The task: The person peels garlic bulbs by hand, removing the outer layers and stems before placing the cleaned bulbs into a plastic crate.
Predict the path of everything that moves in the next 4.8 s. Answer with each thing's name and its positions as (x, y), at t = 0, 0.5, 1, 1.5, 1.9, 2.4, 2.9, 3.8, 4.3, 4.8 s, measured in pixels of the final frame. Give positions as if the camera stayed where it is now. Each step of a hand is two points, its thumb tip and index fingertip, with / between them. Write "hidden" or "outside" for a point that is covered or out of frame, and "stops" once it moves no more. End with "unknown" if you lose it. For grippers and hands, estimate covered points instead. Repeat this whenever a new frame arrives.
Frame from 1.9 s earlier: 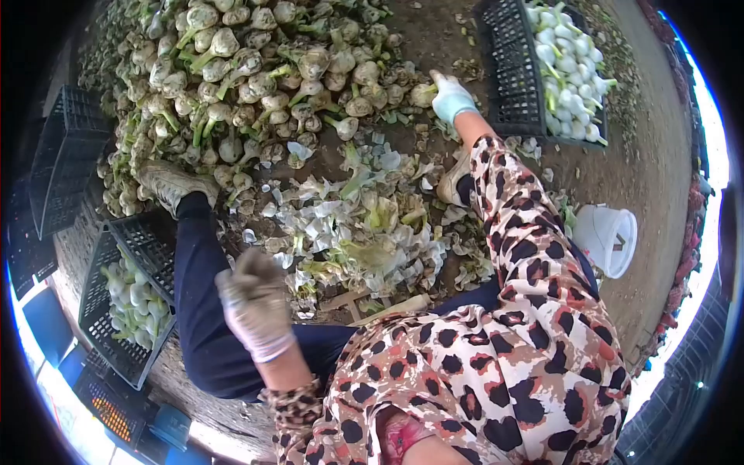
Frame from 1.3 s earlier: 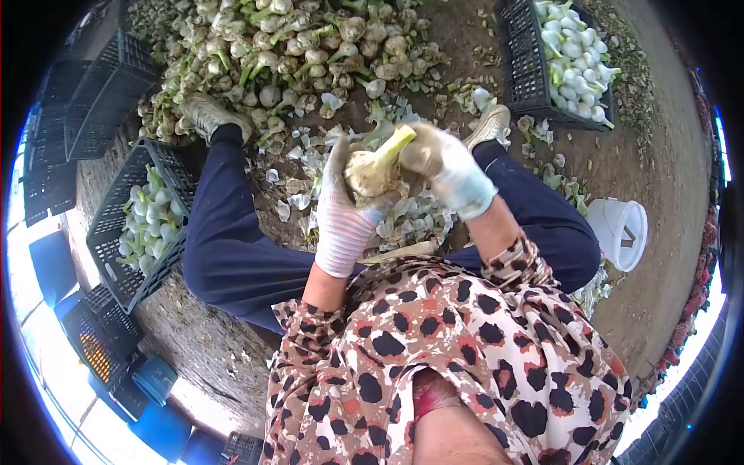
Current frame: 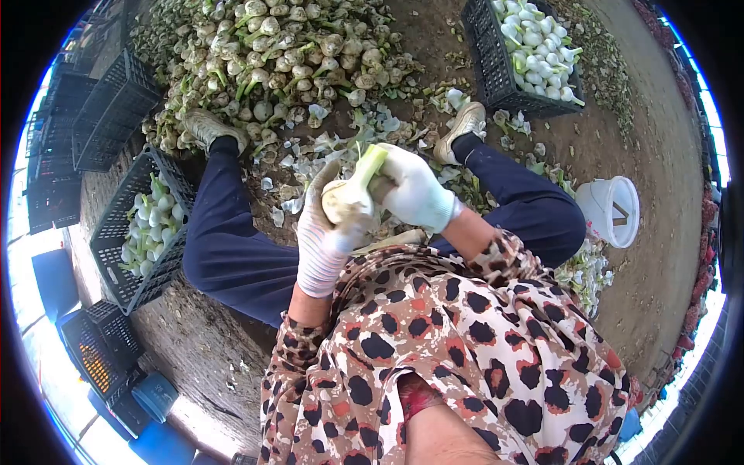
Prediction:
garlic bulb: (346, 200) (343, 195) (361, 202) (364, 187) (350, 185) (348, 186) (351, 188) (335, 176) hidden hidden
left hand: (369, 207)/(337, 167) (364, 203)/(333, 168) (369, 230)/(349, 169) (349, 201)/(344, 191) (312, 192)/(321, 188) (282, 187)/(288, 167) (339, 197)/(328, 180) (267, 189)/(287, 204) (281, 184)/(296, 185) (307, 181)/(287, 157)
right hand: (375, 180)/(359, 161) (369, 179)/(363, 164) (398, 179)/(370, 147) (379, 206)/(359, 167) (368, 203)/(356, 162) (380, 186)/(343, 193) (375, 181)/(363, 176) (351, 171)/(331, 181) (282, 133)/(283, 117) (304, 156)/(305, 158)

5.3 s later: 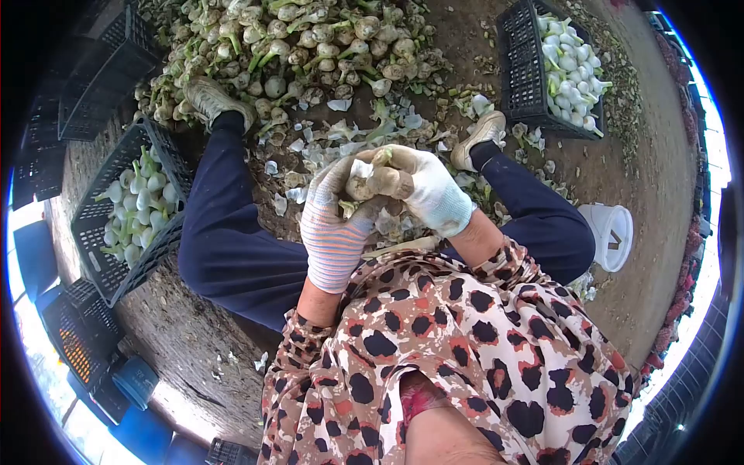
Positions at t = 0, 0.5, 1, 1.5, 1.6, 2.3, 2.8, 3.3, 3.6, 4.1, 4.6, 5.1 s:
garlic bulb: (363, 181) (381, 198) (368, 198) (366, 218) (364, 208) (345, 206) (477, 164) hidden hidden hidden hidden hidden
garlic bulb: hidden hidden hidden hidden hidden hidden hidden (346, 101) (336, 102) (351, 203) (438, 298) (446, 336)
left hand: (373, 196)/(348, 158) (399, 217)/(375, 177) (349, 193)/(372, 182) (340, 214)/(373, 192) (338, 196)/(369, 190) (319, 202)/(331, 186) (443, 195)/(425, 160) (342, 204)/(349, 194) (353, 195)/(362, 196) (369, 212)/(353, 185) (416, 271)/(389, 221) (423, 290)/(398, 246)
right hand: (377, 173)/(360, 161) (404, 192)/(384, 184) (404, 200)/(396, 192) (426, 198)/(398, 200) (419, 204)/(400, 195) (438, 194)/(430, 162) (497, 180)/(477, 144) (422, 178)/(413, 153) (349, 122)/(339, 114) (399, 201)/(376, 172) (432, 257)/(409, 224) (437, 264)/(417, 249)

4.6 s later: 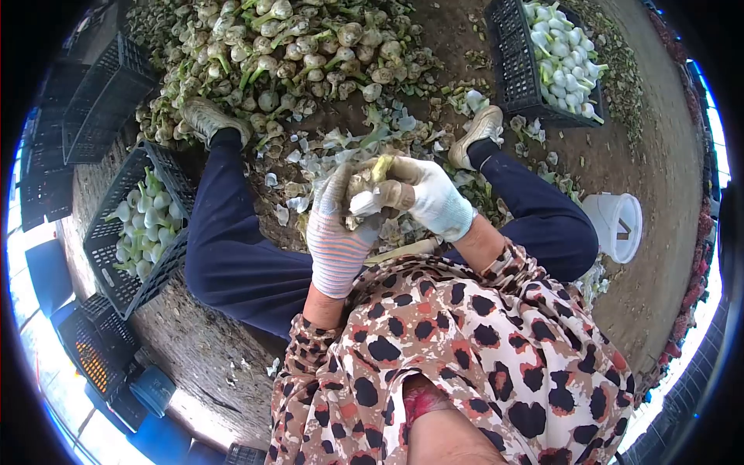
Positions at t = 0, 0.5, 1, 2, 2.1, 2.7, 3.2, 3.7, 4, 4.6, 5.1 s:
garlic bulb: (365, 194) (368, 219) (356, 201) (367, 206) (368, 206) (371, 197) (366, 206) (351, 205) (352, 194) (467, 165) (542, 151)
garlic bulb: (371, 92) (371, 92) (371, 92) (371, 92) (371, 92) (371, 92) (371, 92) (371, 92) (371, 92) (371, 92) (366, 107)
left hand: (377, 212)/(346, 165) (379, 221)/(354, 184) (366, 207)/(354, 177) (366, 221)/(358, 179) (369, 225)/(355, 176) (361, 201)/(363, 179) (354, 208)/(358, 181) (342, 210)/(349, 176) (357, 198)/(349, 174) (357, 188)/(360, 182) (344, 180)/(338, 172)
right hand: (380, 187)/(364, 168) (388, 196)/(371, 187) (392, 201)/(381, 178) (431, 154)/(426, 131) (431, 156)/(424, 128) (404, 176)/(395, 143) (406, 175)/(398, 166) (396, 193)/(385, 182) (395, 206)/(376, 161) (537, 93)/(527, 83) (360, 114)/(364, 100)

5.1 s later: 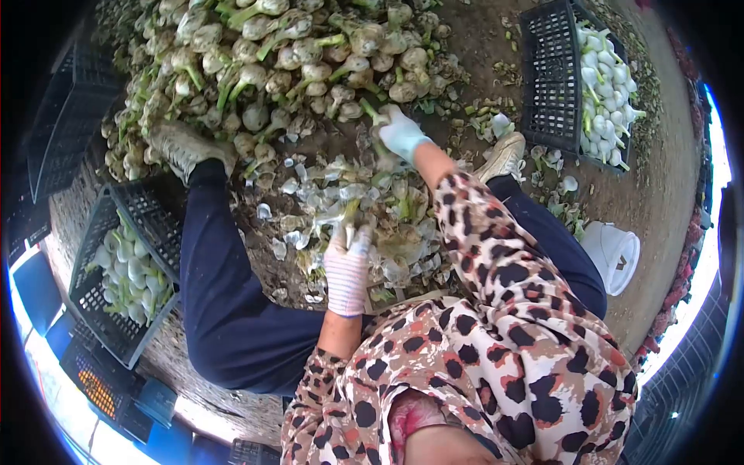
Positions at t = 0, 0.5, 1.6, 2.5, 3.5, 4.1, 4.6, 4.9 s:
garlic bulb: (570, 184) (570, 184) (570, 184) (570, 184) (570, 184) (539, 174) (575, 138) hidden
garlic bulb: (382, 126) (395, 269) (402, 314) (381, 313) (409, 291) (394, 254) (387, 242) (99, 315)
left hand: (365, 228)/(356, 211) (414, 280)/(377, 240) (408, 343)/(397, 288) (368, 331)/(372, 282) (409, 310)/(400, 252) (392, 228)/(395, 211) (377, 223)/(376, 205) (80, 320)/(87, 291)
right hand: (377, 134)/(379, 114) (414, 275)/(398, 240) (442, 297)/(433, 286) (460, 264)/(453, 216) (462, 272)/(456, 260) (536, 183)/(534, 178) (581, 161)/(579, 146) (525, 121)/(516, 100)

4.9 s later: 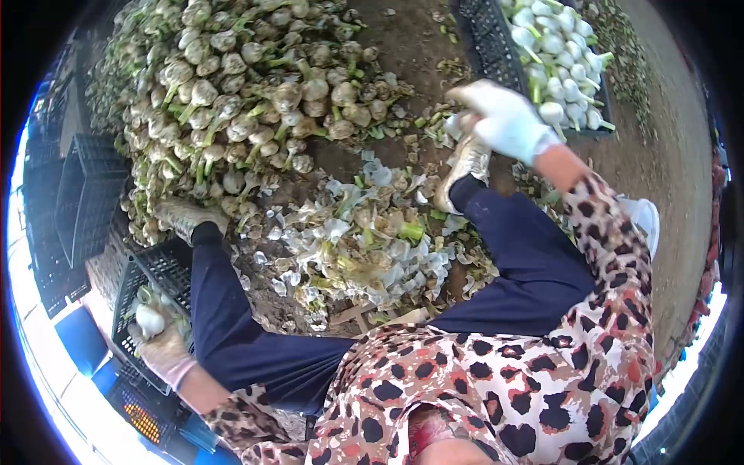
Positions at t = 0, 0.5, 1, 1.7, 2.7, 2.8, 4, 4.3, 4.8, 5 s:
garlic bulb: hidden (317, 154) (325, 153) (300, 312) (311, 351) (311, 354) (342, 336) (346, 341) (348, 323) (348, 332)
left hand: (135, 321)/(141, 304) (220, 283)/(226, 268) (306, 273)/(318, 270) (329, 315)/(274, 290) (326, 367)/(300, 323) (327, 375)/(298, 327) (328, 351)/(313, 325) (337, 348)/(329, 338) (318, 321)/(325, 319) (288, 302)/(293, 299)
right hand: (467, 114)/(456, 93) (334, 156)/(329, 151) (322, 144)/(334, 132) (295, 315)/(291, 292) (342, 345)/(326, 330) (344, 341)/(334, 332) (357, 353)/(330, 314) (366, 349)/(330, 331) (357, 342)/(345, 290) (354, 356)/(342, 293)

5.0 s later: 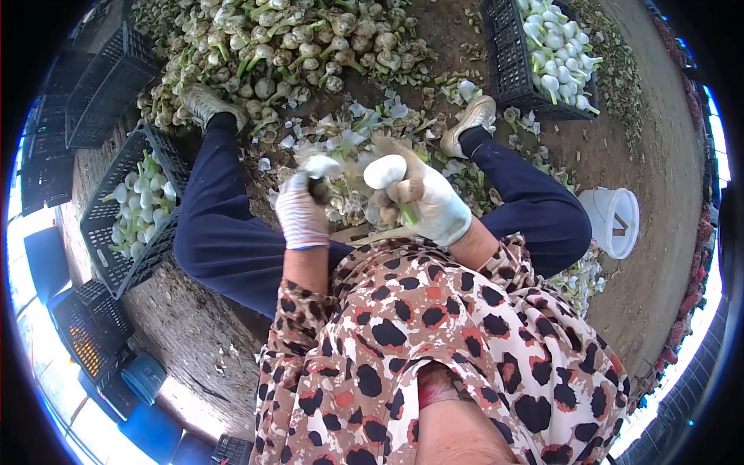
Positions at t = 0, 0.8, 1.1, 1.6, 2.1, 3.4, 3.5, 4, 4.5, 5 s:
garlic bulb: (385, 172) (367, 169) (363, 167) (236, 148) hidden hidden hidden hidden hidden hidden
garlic bulb: (334, 84) (334, 84) (334, 84) (334, 84) (332, 81) (339, 172) (339, 171) (340, 183) (358, 187) (370, 171)
left hand: (303, 173)/(309, 170) (345, 176)/(346, 165) (325, 171)/(333, 166) (295, 167)/(306, 168) (312, 151)/(323, 153) (348, 189)/(334, 150) (348, 187)/(333, 150) (306, 184)/(332, 163) (376, 199)/(352, 155) (380, 190)/(358, 148)
right hand: (394, 187)/(380, 144) (384, 174)/(368, 162) (384, 168)/(363, 162) (275, 171)/(264, 139) (339, 95)/(332, 88) (364, 161)/(350, 156) (365, 163)/(352, 158) (395, 162)/(379, 136) (381, 164)/(374, 156) (385, 181)/(368, 151)

